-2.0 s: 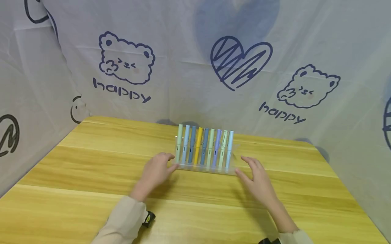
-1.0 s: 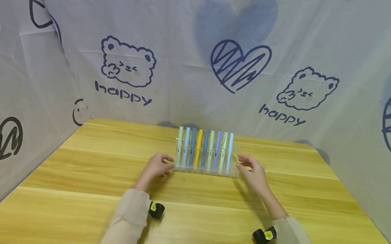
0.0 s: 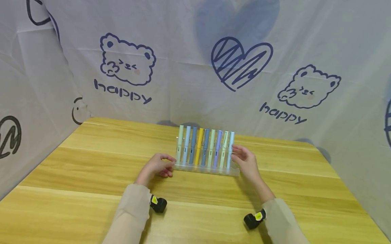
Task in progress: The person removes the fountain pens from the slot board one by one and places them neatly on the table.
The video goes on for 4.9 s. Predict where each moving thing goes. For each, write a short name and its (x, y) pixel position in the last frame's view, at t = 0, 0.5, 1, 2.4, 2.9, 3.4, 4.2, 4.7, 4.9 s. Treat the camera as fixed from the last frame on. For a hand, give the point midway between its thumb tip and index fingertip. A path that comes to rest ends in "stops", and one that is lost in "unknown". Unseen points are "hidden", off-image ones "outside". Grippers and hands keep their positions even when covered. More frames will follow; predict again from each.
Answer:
light blue fountain pen: (230, 150) (230, 151) (231, 150) (246, 146) (243, 153) (240, 157) (239, 159) stops
right hand: (229, 149) (227, 149) (227, 147) (243, 140) (239, 147) (236, 150) stops

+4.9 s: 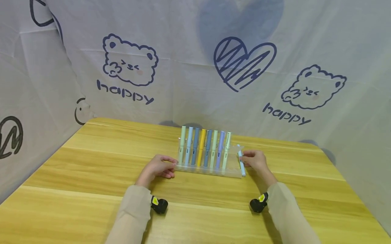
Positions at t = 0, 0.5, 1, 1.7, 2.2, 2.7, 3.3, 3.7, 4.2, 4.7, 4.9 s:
pale mint fountain pen: (226, 151) (226, 151) (226, 151) (226, 151) (226, 151) (227, 151) (227, 151) (229, 150) (232, 146) (240, 142) (244, 143)
right hand: (238, 154) (242, 150) (241, 147) (229, 145) (226, 147) (224, 149) (224, 150) (225, 148) (229, 144) (237, 139) (240, 138)

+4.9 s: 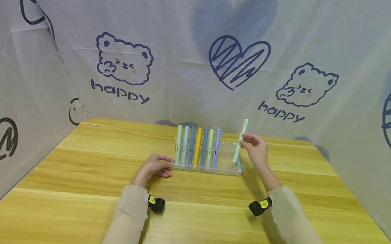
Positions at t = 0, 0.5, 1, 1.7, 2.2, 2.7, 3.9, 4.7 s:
pale mint fountain pen: (240, 141) (246, 146) (246, 155) stops
right hand: (236, 136) (242, 142) (242, 149) (239, 151) (238, 152) (239, 151) (239, 143) (230, 142)

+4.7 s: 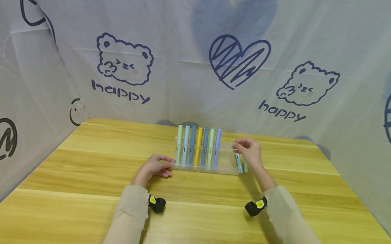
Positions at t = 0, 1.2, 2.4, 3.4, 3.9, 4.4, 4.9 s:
purple fountain pen: (217, 148) (217, 148) (217, 148) (220, 144) (225, 144) (229, 145) (240, 148)
right hand: (231, 142) (219, 146) (215, 147) (220, 140) (223, 139) (226, 140) (236, 141)

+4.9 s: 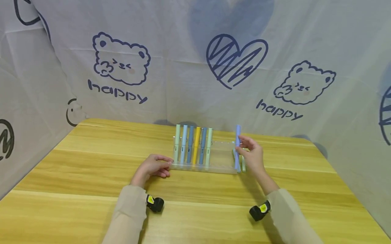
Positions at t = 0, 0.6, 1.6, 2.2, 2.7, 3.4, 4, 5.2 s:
purple fountain pen: (238, 147) (249, 149) (248, 157) stops
right hand: (234, 141) (244, 143) (244, 151) (242, 152) (242, 152) (245, 148) (242, 144) (219, 144)

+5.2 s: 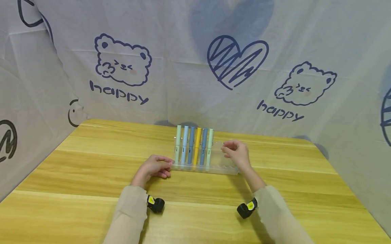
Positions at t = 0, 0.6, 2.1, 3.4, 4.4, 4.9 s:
light green fountain pen: (210, 148) (210, 148) (210, 147) (217, 144) (235, 147) (242, 149)
right hand: (220, 145) (214, 145) (209, 144) (218, 138) (233, 139) (239, 140)

